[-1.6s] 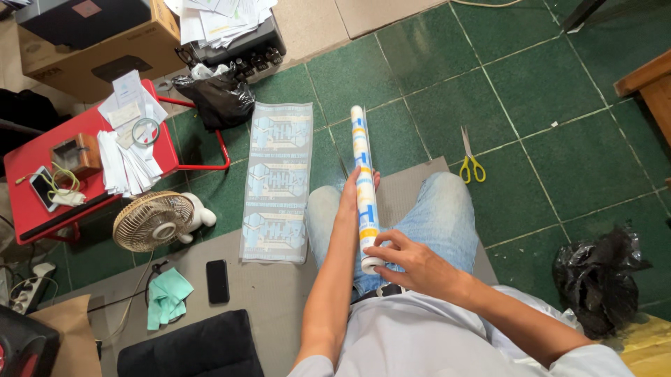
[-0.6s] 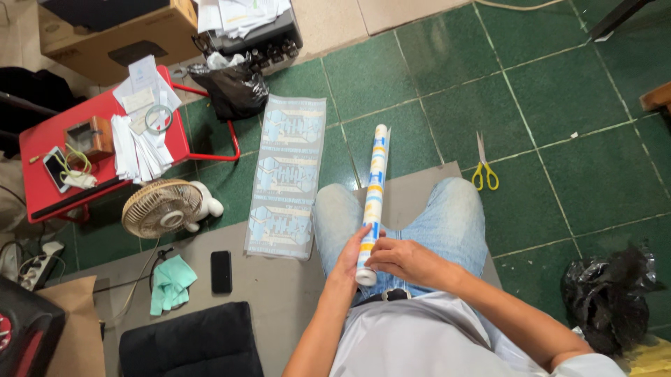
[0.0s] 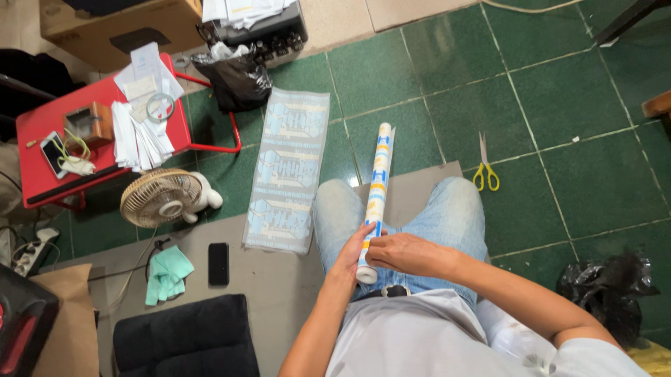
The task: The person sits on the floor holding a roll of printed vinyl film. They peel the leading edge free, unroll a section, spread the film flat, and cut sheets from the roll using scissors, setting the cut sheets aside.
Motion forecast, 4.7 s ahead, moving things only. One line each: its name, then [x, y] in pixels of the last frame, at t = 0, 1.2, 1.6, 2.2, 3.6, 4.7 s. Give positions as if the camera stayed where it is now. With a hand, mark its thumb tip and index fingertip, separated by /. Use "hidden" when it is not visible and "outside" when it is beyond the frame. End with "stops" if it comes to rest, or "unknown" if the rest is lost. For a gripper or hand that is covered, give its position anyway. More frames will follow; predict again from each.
roll of printed vinyl film: [377, 199] [370, 184] [375, 176] [372, 188] [356, 194] [359, 195]
left hand: [374, 224]/[380, 222] [363, 202]/[375, 210] [362, 204]/[374, 211] [360, 218]/[369, 220] [328, 232]/[337, 236] [330, 232]/[338, 233]
right hand: [374, 266]/[377, 263] [385, 253]/[386, 252] [392, 251]/[402, 248] [437, 227]/[432, 227] [516, 265]/[503, 279] [494, 273]/[493, 268]

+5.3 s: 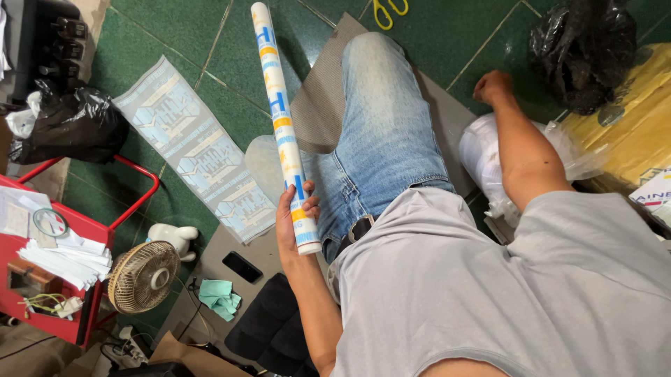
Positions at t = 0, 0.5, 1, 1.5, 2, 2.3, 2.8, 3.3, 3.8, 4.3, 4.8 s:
roll of printed vinyl film: [283, 128] [286, 127] [295, 120] [301, 103] [303, 88] [302, 83] [301, 84] stops
left hand: [289, 188]/[298, 178] [291, 184]/[299, 175] [304, 171]/[306, 161] [314, 149]/[313, 137] [319, 133]/[316, 116] [319, 125]/[315, 106] [317, 125]/[313, 107] stops
right hand: [467, 96]/[467, 91] [466, 103]/[477, 93] [474, 68]/[475, 72] [475, 77]/[473, 69] [478, 69]/[475, 71] [483, 69]/[485, 73] [486, 74]/[494, 79] [481, 64]/[484, 75] [471, 62]/[488, 73] [480, 77]/[482, 85] [476, 73]/[490, 79]

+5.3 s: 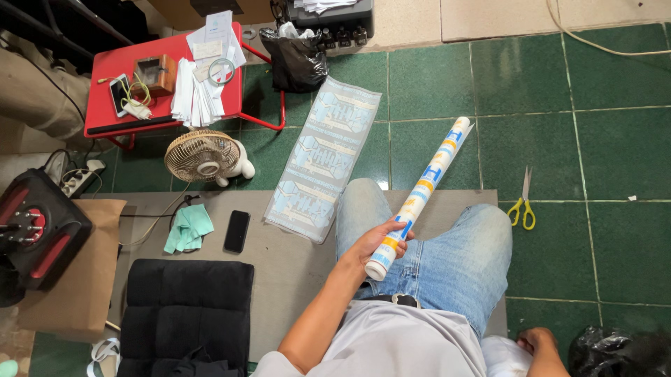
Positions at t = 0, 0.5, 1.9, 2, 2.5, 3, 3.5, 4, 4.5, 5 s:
roll of printed vinyl film: [421, 194] [425, 193] [431, 156] [429, 167] [428, 179] [424, 190] [429, 189] [423, 184] [437, 161] [439, 155]
left hand: [404, 224]/[408, 212] [409, 225]/[413, 210] [441, 170]/[440, 161] [435, 176]/[436, 168] [429, 181]/[426, 165] [417, 166]/[423, 165] [404, 147]/[426, 153] [418, 152]/[427, 146] [436, 136]/[455, 132] [461, 143]/[491, 121]
right hand: [510, 336]/[513, 341] [543, 246]/[540, 238] [437, 203]/[450, 166] [434, 209]/[447, 173] [451, 208]/[444, 187] [459, 203]/[446, 189] [472, 192]/[462, 181] [474, 188]/[451, 184] [463, 200]/[435, 209] [474, 207]/[450, 206]

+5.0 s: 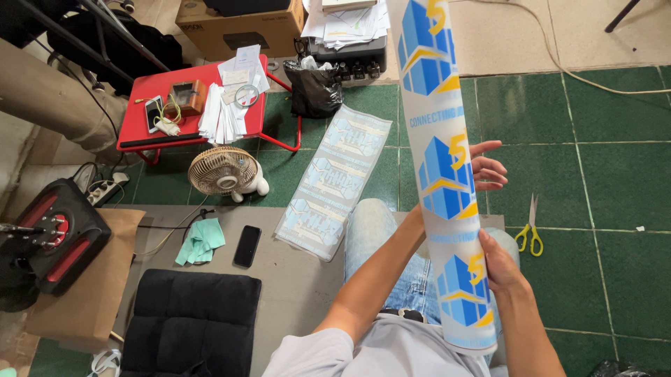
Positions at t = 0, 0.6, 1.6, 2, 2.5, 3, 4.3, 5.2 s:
roll of printed vinyl film: [446, 178] [451, 179] [466, 177] [464, 182] [473, 194] [506, 177] [488, 196] [474, 202]
left hand: [467, 165]/[495, 146] [473, 167]/[506, 148] [462, 182]/[479, 180] [464, 184]/[479, 181] [470, 184]/[499, 176] [435, 177]/[455, 180] [429, 176]/[435, 173] [407, 165]/[412, 160]
right hand: [481, 231]/[457, 231] [486, 234]/[458, 233] [484, 234]/[477, 205] [503, 215]/[478, 215] [512, 220]/[482, 211] [527, 222]/[529, 183] [532, 213]/[509, 194] [527, 215]/[507, 199]

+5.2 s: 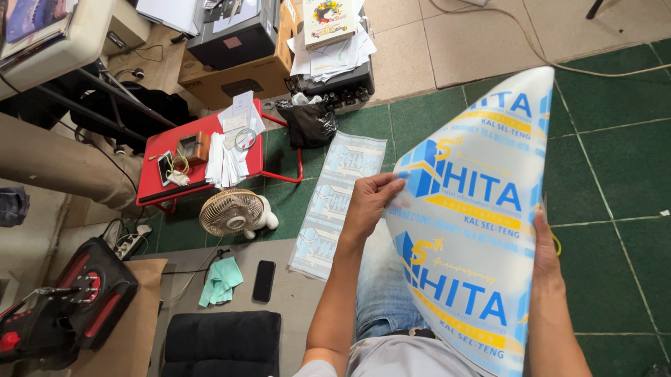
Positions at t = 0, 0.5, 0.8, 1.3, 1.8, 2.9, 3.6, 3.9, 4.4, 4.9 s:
roll of printed vinyl film: [477, 209] [472, 213] [467, 210] [465, 206] [460, 206] [464, 215] [455, 167] [456, 169] [457, 162] [458, 157]
yellow-handled scissors: [557, 245] [557, 245] [557, 245] [557, 245] [557, 245] [557, 245] [557, 245] [557, 245] [549, 228] [541, 211]
left hand: [401, 182]/[407, 176] [382, 179]/[387, 176] [378, 184]/[384, 179] [359, 186]/[366, 182] [349, 189]/[355, 186] [384, 206]/[383, 197] [392, 166]/[388, 163] [399, 192]/[397, 204] [399, 224]/[398, 220] [399, 211]/[397, 208]
right hand: [535, 215]/[513, 201] [544, 214]/[516, 208] [539, 215]/[511, 208] [552, 219]/[521, 215] [548, 213]/[522, 209] [532, 204]/[528, 193] [504, 155]/[513, 144] [499, 155]/[514, 146] [493, 169]/[522, 147] [529, 239]/[538, 222]

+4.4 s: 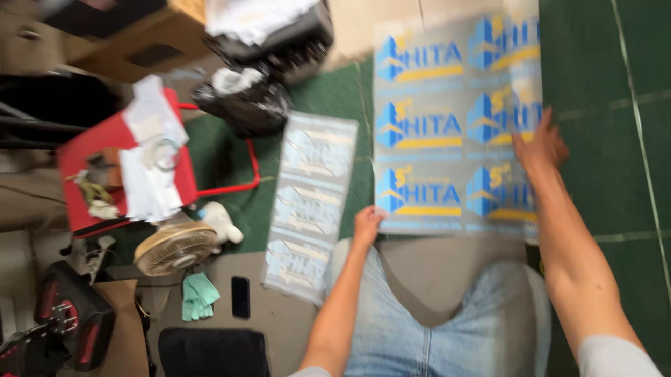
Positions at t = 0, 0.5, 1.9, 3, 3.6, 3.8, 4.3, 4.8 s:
roll of printed vinyl film: [459, 126] [461, 118] [463, 153] [455, 193] stops
yellow-handled scissors: [559, 247] [563, 229] [597, 287] [469, 268] [466, 258] stops
left hand: [388, 207]/[387, 200] [387, 192]/[386, 185] [402, 202]/[417, 197] [464, 223]/[463, 226] [462, 223]/[461, 225] [463, 224]/[461, 227] [463, 225]/[462, 228] [450, 222]/[457, 232]
right hand: [507, 132]/[550, 99] [543, 225]/[558, 203] [582, 303]/[586, 278] [466, 281]/[456, 282] [460, 270]/[456, 278] [460, 269]/[456, 278] [459, 272]/[456, 272] [459, 274]/[457, 272]

